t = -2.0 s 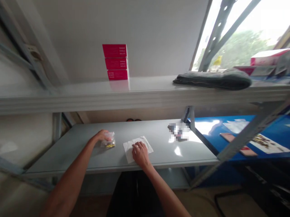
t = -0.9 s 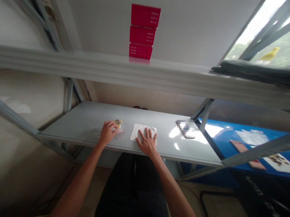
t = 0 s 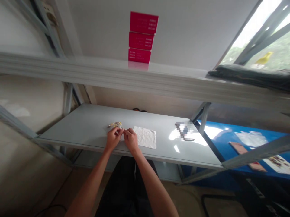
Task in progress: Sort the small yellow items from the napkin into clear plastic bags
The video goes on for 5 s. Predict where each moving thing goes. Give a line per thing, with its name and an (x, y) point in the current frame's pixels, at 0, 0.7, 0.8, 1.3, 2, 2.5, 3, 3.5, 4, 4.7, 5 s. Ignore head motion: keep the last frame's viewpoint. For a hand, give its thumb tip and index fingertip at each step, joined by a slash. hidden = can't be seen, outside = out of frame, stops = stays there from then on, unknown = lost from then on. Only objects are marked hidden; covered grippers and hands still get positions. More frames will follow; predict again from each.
small clear zip bag: (122, 131) (124, 134) (124, 134) (133, 125) (138, 130) (142, 131) (168, 137) stops
small clear zip bag: hidden hidden hidden hidden hidden hidden hidden (115, 134) (126, 133) (126, 135) (124, 136)
left hand: (123, 130)/(122, 131) (124, 131)/(123, 133) (125, 131)/(124, 134) (130, 124)/(130, 124) (138, 125)/(136, 123) (138, 125)/(137, 122) (116, 133)/(119, 131) (114, 131)/(115, 130) (128, 133)/(128, 132) (127, 134)/(127, 135) (123, 131)/(123, 132)
right hand: (125, 132)/(122, 132) (126, 134)/(123, 135) (126, 134)/(123, 136) (137, 125)/(134, 124) (145, 129)/(144, 129) (145, 130)/(143, 131) (167, 131)/(168, 130) (164, 135)/(161, 131) (128, 130)/(127, 133) (129, 133)/(128, 138) (128, 135)/(128, 139)

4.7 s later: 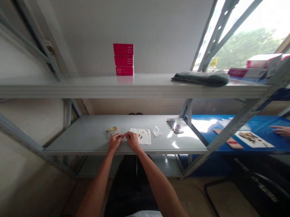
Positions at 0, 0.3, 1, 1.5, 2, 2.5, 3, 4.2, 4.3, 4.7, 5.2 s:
small clear zip bag: (124, 136) (121, 138) (129, 127) (135, 129) (135, 130) (135, 131) (137, 131) (153, 128) stops
left hand: (124, 135)/(124, 136) (121, 133)/(120, 134) (128, 128)/(124, 123) (131, 127)/(130, 126) (132, 127)/(131, 125) (132, 129)/(131, 125) (134, 130)/(132, 127) (130, 134)/(129, 134) (131, 134)/(130, 134) (132, 134)/(131, 135) (129, 133)/(131, 131)
right hand: (126, 134)/(125, 139) (126, 136)/(126, 139) (135, 130)/(133, 129) (140, 133)/(138, 131) (140, 132)/(139, 131) (141, 132)/(140, 132) (140, 132)/(139, 133) (151, 133)/(150, 132) (152, 133)/(151, 132) (149, 136)/(148, 133) (146, 134)/(143, 131)

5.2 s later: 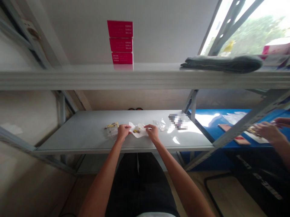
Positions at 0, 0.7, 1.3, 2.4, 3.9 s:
small clear zip bag: hidden (116, 133) (121, 129) (122, 131) (133, 127)
left hand: (129, 130)/(131, 128) (115, 134)/(116, 132) (121, 128)/(122, 129) (121, 129)/(122, 130) (129, 122)/(129, 121)
right hand: (148, 130)/(144, 128) (150, 132)/(146, 130) (122, 127)/(121, 128) (125, 129)/(125, 129) (138, 128)/(137, 129)

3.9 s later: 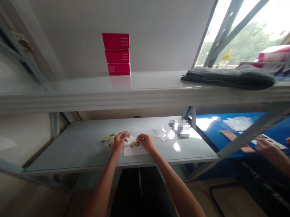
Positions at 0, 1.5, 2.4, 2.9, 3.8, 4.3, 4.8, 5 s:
small clear zip bag: (132, 139) (159, 134) hidden hidden hidden hidden hidden hidden
small clear zip bag: hidden hidden hidden hidden (114, 136) (121, 140) stops
left hand: (128, 133)/(128, 132) (124, 141)/(125, 142) (119, 146)/(122, 143) (117, 146)/(120, 143) (117, 138)/(119, 136) (123, 140)/(123, 139) (124, 140)/(124, 141) (124, 140)/(124, 143)
right hand: (138, 139)/(137, 139) (161, 131)/(161, 132) (148, 140)/(146, 141) (147, 140)/(145, 140) (128, 137)/(128, 140) (125, 137)/(124, 140) (126, 138)/(124, 141) (127, 139)/(126, 142)

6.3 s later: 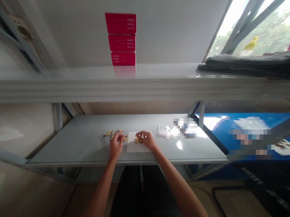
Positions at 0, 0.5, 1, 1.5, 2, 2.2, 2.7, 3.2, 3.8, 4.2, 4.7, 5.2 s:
small clear zip bag: (128, 138) (132, 137) (134, 136) (134, 137) (135, 136) (136, 135) (155, 132) (166, 132) (165, 129) (165, 129) hidden hidden
small clear zip bag: hidden hidden hidden hidden hidden hidden hidden hidden hidden (116, 132) (123, 136) (125, 135)
left hand: (124, 135)/(123, 132) (125, 136)/(123, 131) (128, 139)/(129, 135) (130, 140)/(131, 133) (130, 141)/(131, 133) (130, 141)/(131, 133) (128, 141)/(132, 137) (119, 141)/(122, 138) (123, 137)/(125, 134) (118, 132)/(119, 132) (123, 134)/(125, 133) (127, 136)/(128, 134)
right hand: (138, 136)/(136, 135) (139, 136)/(138, 136) (140, 136)/(139, 136) (141, 136)/(139, 136) (141, 134)/(139, 135) (142, 134)/(140, 134) (157, 129)/(159, 125) (167, 131)/(171, 129) (163, 134)/(163, 130) (158, 133)/(156, 130) (122, 132)/(123, 137) (126, 130)/(128, 134)

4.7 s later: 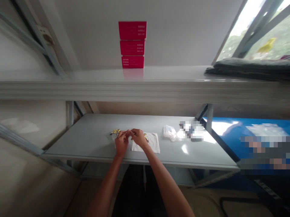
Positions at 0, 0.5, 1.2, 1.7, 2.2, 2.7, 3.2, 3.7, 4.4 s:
small clear zip bag: (128, 135) (130, 134) (129, 137) (130, 138) (131, 133) (132, 131) (133, 135) (136, 136) (137, 137)
left hand: (129, 133)/(130, 133) (132, 135)/(133, 134) (130, 135)/(132, 138) (130, 135)/(132, 136) (130, 135)/(132, 135) (131, 134)/(130, 129) (129, 133)/(128, 131) (131, 134)/(129, 132) (133, 136)/(134, 135)
right hand: (128, 131)/(128, 136) (132, 130)/(133, 133) (131, 132)/(130, 135) (131, 133)/(132, 136) (135, 130)/(132, 128) (138, 128)/(135, 122) (141, 135)/(139, 134) (143, 135)/(142, 130) (142, 135)/(142, 136)

